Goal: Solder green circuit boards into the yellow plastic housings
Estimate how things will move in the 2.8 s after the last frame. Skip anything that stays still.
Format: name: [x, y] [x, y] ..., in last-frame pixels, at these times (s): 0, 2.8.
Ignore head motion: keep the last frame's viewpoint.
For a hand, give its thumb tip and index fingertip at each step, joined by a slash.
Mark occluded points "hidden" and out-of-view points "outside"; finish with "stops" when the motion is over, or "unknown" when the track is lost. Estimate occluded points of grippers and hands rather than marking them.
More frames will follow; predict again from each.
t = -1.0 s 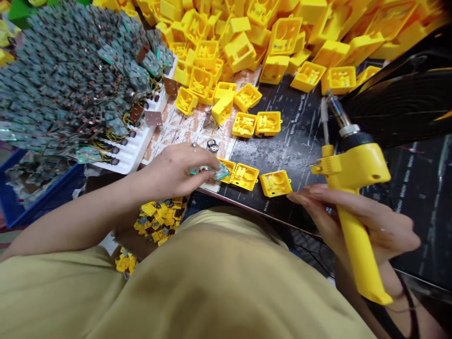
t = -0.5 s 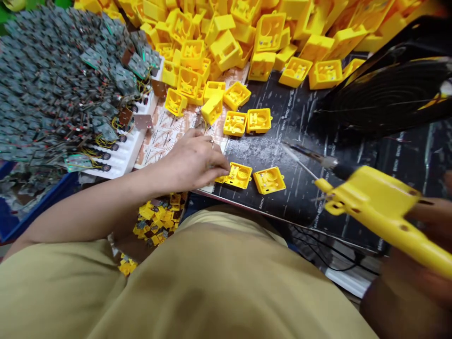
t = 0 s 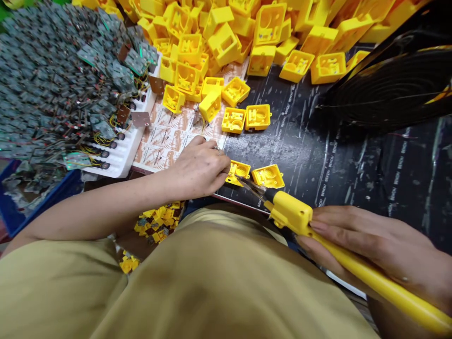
left hand: [223, 170]/[217, 174] [222, 162]/[221, 165]

